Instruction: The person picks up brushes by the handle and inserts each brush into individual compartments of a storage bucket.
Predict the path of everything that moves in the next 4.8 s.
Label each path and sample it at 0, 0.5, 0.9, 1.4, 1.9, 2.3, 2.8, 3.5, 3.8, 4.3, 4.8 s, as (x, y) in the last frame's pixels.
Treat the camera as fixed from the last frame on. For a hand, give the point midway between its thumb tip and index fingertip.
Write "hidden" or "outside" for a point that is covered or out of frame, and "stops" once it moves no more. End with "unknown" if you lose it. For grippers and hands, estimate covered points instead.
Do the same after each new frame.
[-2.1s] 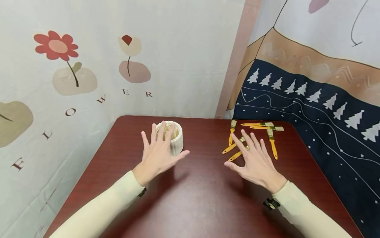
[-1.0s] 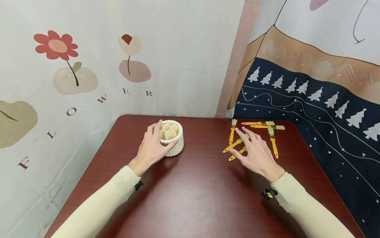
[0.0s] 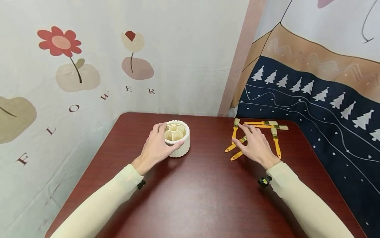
white ribbed storage bucket: (177, 138) (183, 141) (188, 144) (193, 147) (198, 150) stops
yellow-handled paintbrush: (235, 130) (235, 130) (235, 130) (235, 130) (235, 130) (235, 130) (235, 130) (235, 132) (235, 130) (234, 126) (232, 122)
left hand: (169, 132) (175, 135) (182, 139) (187, 142) (192, 146) stops
right hand: (231, 132) (232, 130) (233, 128) (231, 126) (228, 125) (230, 124) (230, 130) (232, 128) (231, 125) (229, 121) (228, 118)

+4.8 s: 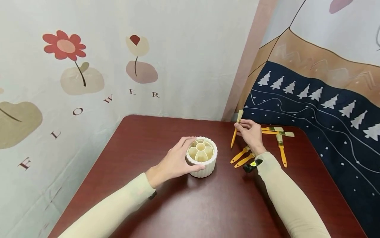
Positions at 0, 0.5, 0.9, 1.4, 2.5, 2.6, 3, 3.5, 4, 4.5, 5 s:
yellow-handled paintbrush: (236, 128) (235, 127) (233, 130) (232, 132) (224, 132) (222, 132) (215, 135) (208, 138) (201, 149) (199, 153) (198, 156)
right hand: (232, 123) (231, 121) (229, 125) (228, 128) (220, 129) (218, 130) (211, 133) (204, 138) (197, 149) (196, 156) (195, 159)

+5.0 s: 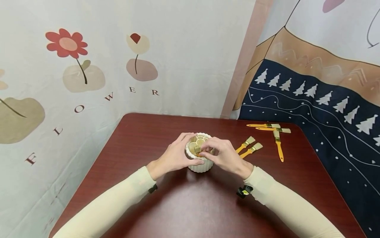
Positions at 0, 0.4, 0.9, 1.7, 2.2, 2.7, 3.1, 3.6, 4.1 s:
right hand: (195, 154) (195, 155) (194, 155) (204, 150) (216, 148) (227, 146) (234, 145) (239, 147) (241, 149)

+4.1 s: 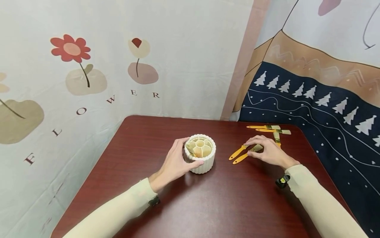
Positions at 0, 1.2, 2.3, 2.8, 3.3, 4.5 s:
yellow-handled paintbrush: (248, 154) (248, 153) (246, 152) (245, 151) (242, 147) (242, 139)
right hand: (241, 151) (244, 154) (245, 154) (243, 151) (240, 147) (240, 139)

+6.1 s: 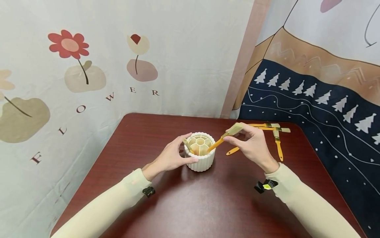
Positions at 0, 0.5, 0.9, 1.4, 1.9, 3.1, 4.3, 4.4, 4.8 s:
yellow-handled paintbrush: (225, 137) (217, 139) (212, 142) (205, 146) (200, 148) stops
right hand: (221, 136) (213, 141) (207, 145) (200, 149) (198, 154) (206, 151) (228, 144) (229, 143) (234, 144)

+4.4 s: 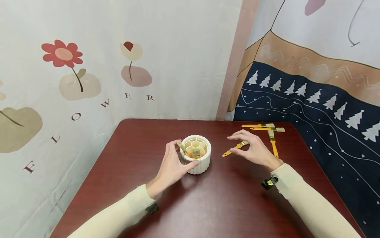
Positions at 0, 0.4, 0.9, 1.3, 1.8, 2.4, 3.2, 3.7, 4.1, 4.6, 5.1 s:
yellow-handled paintbrush: (237, 147) (237, 147) (237, 147) (238, 146) (238, 146) (236, 146) (236, 144) (237, 140) (236, 136) (235, 133) (233, 132)
right hand: (224, 145) (229, 145) (232, 145) (233, 145) (234, 145) (235, 146) (236, 145) (236, 140) (235, 135) (233, 132) (230, 131)

